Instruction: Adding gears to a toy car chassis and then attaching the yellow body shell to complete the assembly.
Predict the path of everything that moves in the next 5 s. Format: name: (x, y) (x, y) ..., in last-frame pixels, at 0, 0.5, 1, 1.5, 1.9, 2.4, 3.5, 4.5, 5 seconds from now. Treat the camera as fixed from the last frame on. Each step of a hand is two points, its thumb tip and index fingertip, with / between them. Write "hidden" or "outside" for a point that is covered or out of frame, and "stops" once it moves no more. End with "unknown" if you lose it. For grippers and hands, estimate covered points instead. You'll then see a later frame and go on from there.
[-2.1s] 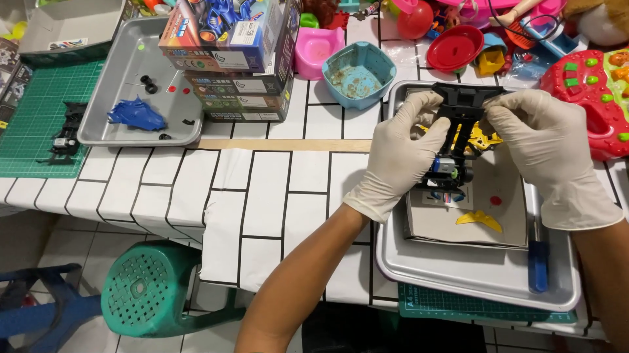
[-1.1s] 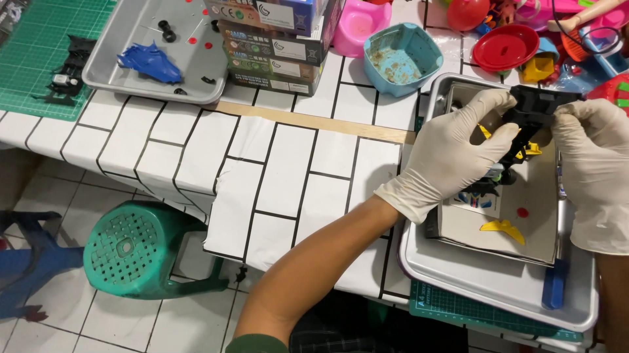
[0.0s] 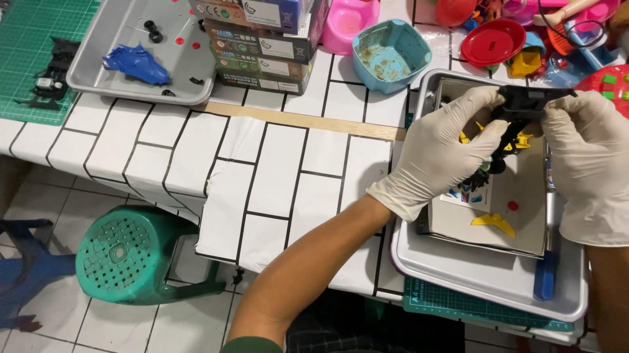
black toy car chassis: (507, 132) (496, 132) (500, 135) (481, 120) (460, 101) (462, 103) (485, 132) (490, 133) (464, 110)
yellow car body shell: (503, 140) (503, 140) (503, 140) (503, 140) (504, 130) (483, 198) stops
small black wheel: hidden hidden hidden hidden hidden (501, 114) (528, 112) (528, 117) (496, 72)
left hand: (500, 124)/(501, 94) (483, 113)/(482, 89) (487, 118)/(485, 96) (471, 98)/(465, 82) (445, 77)/(438, 58) (451, 79)/(446, 61) (477, 108)/(479, 90) (478, 112)/(482, 91) (450, 88)/(438, 65)
right hand: (550, 108)/(552, 111) (539, 109)/(544, 103) (535, 113)/(542, 110) (514, 129)/(525, 113) (517, 145)/(511, 132) (502, 144)/(498, 127) (526, 125)/(538, 103) (523, 116)/(534, 103) (509, 120)/(497, 90)

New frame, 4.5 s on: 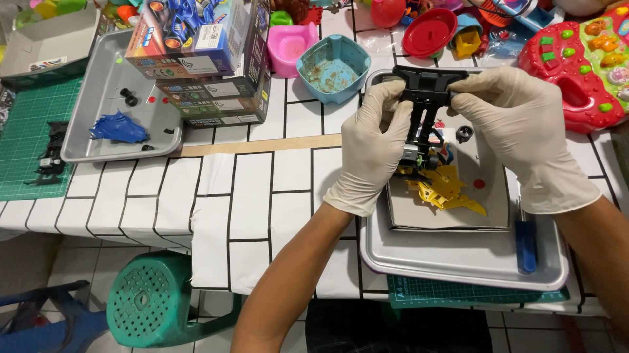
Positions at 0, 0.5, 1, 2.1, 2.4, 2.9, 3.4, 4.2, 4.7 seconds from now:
black toy car chassis: (422, 123) (395, 107) (385, 99) (466, 124) (449, 142) (401, 87) (406, 89) stops
small black wheel: (455, 100) (410, 67) (396, 55) hidden hidden hidden hidden hidden hidden
small black wheel: (464, 133) (464, 133) (464, 133) hidden hidden (435, 125) (435, 127) (434, 125) hidden
left hand: (405, 106)/(402, 87) (375, 90)/(360, 73) (363, 86)/(360, 73) (440, 136)/(444, 98) (444, 162)/(459, 108) (400, 102)/(393, 66) (402, 103)/(390, 58) (401, 102)/(379, 52) (400, 107)/(369, 60)
right hand: (451, 100)/(457, 86) (452, 103)/(435, 79) (451, 90)/(442, 74) (524, 51)/(502, 81) (502, 64)/(480, 74) (434, 137)/(435, 119) (435, 138)/(435, 115) (435, 134)/(432, 114) (434, 132)/(435, 115)

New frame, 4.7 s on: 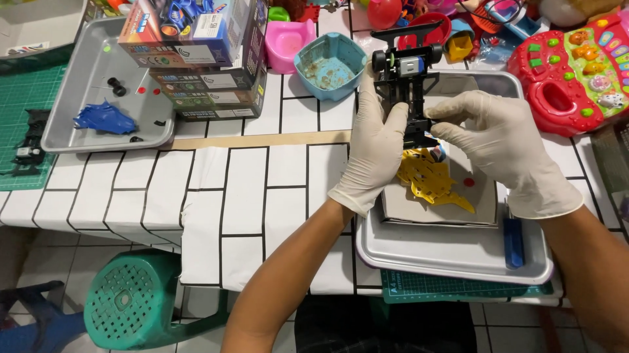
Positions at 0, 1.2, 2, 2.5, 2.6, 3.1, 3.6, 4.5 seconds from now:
black toy car chassis: (409, 88) (394, 80) (402, 80) (405, 84) (407, 84) (405, 88) (405, 91) (418, 79)
small black wheel: hidden (424, 113) (435, 117) (436, 119) (437, 120) (434, 124) (431, 127) (457, 99)
left hand: (401, 103)/(371, 55) (388, 94)/(363, 50) (395, 96)/(372, 49) (394, 98)/(368, 53) (395, 99)/(371, 51) (392, 103)/(368, 56) (392, 107)/(365, 59) (406, 93)/(397, 55)
right hand: (432, 129)/(433, 112) (467, 127)/(450, 120) (442, 125)/(435, 106) (441, 131)/(444, 109) (442, 132)/(446, 109) (437, 133)/(444, 116) (433, 133)/(435, 119) (450, 116)/(443, 86)

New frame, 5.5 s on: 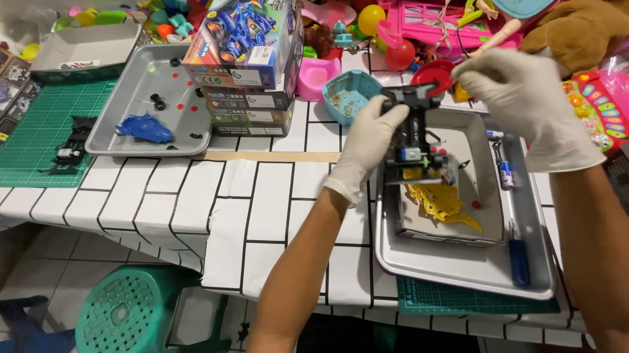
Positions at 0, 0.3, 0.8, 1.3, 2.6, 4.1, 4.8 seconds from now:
black toy car chassis: (413, 133) (398, 120) (409, 127) (438, 147) (437, 153) (451, 150) (442, 137)
small black wheel: (387, 105) (370, 97) (391, 110) (412, 124) (407, 131) (430, 127) (418, 113)
small black wheel: (433, 101) (417, 89) (433, 100) (470, 122) (462, 128) (481, 124) (469, 110)
left hand: (405, 107)/(404, 113) (390, 95)/(387, 100) (403, 105)/(399, 107) (434, 124)/(433, 124) (431, 126)/(395, 112) (456, 142)/(445, 125) (442, 130)/(446, 133)
right hand: (461, 76)/(457, 73) (412, 132)/(406, 121) (426, 124)/(436, 114) (469, 132)/(472, 110) (462, 139)/(468, 117) (478, 120)/(479, 120) (486, 122)/(486, 88)

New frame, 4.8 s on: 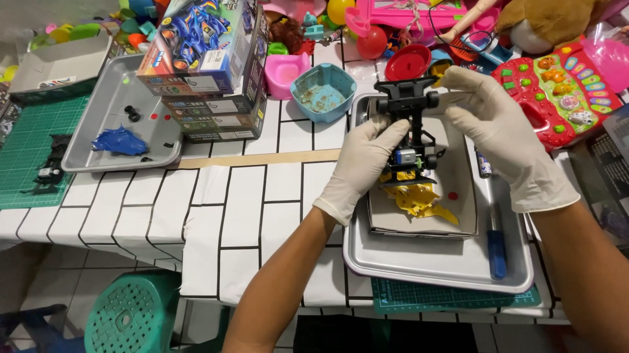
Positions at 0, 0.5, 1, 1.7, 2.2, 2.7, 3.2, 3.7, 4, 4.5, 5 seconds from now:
black toy car chassis: (408, 129) (337, 95) (364, 106) (380, 114) (384, 116) (400, 123) (414, 137) (412, 136) (408, 132) (406, 120) (412, 121)
yellow car body shell: (413, 197) (400, 185) (397, 194) stops
small black wheel: (381, 106) (300, 82) (334, 84) (356, 88) (362, 89) (380, 92) (400, 104) (398, 101) (397, 98) (388, 88) (394, 89)
small black wheel: (432, 99) (343, 59) (377, 70) (403, 87) (405, 93) (422, 98) hidden hidden hidden (434, 98) (440, 100)
small black clip: (440, 153) (440, 153) hidden hidden (427, 123) (435, 94) (418, 108) (401, 121) (400, 121) (406, 114) hidden
left hand: (406, 123)/(412, 125) (325, 87)/(324, 111) (350, 99)/(354, 99) (366, 113)/(362, 97) (373, 123)/(367, 100) (388, 128)/(386, 106) (404, 140)/(404, 119) (400, 134)/(402, 111) (395, 130)/(397, 116) (389, 124)/(389, 110) (394, 126)/(395, 112)
right hand: (448, 111)/(449, 74) (407, 188)/(405, 159) (400, 143)/(396, 134) (433, 130)/(415, 127) (428, 133)/(425, 123) (447, 91)/(440, 85) (422, 112)/(416, 106) (418, 117)/(408, 115) (414, 122)/(409, 118) (424, 113)/(445, 74) (420, 121)/(420, 95)

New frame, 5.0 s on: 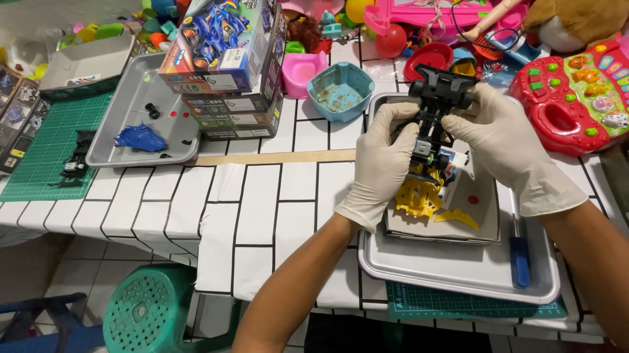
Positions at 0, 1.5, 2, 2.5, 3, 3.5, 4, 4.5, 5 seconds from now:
black toy car chassis: (433, 122) (435, 135) (440, 138) (439, 136) (441, 138) (438, 139) (439, 139) (431, 136) (357, 99)
small black wheel: (416, 88) (412, 106) (419, 111) (417, 109) (420, 110) (422, 108) (432, 110) (412, 104) (326, 86)
small black wheel: (465, 100) (468, 110) (474, 112) (471, 112) (468, 113) (465, 114) (461, 113) (458, 112) (367, 64)
left hand: (415, 126)/(416, 112) (427, 132)/(427, 122) (436, 138)/(434, 123) (435, 137)/(433, 125) (438, 137)/(436, 131) (436, 138)/(431, 131) (439, 142)/(437, 130) (420, 134)/(418, 120) (357, 94)/(353, 81)
right hand: (442, 121)/(443, 94) (444, 116)/(443, 95) (446, 116)/(446, 94) (451, 112)/(447, 85) (451, 115)/(448, 85) (444, 123)/(452, 83) (457, 120)/(457, 91) (466, 103)/(467, 73) (426, 180)/(417, 155)

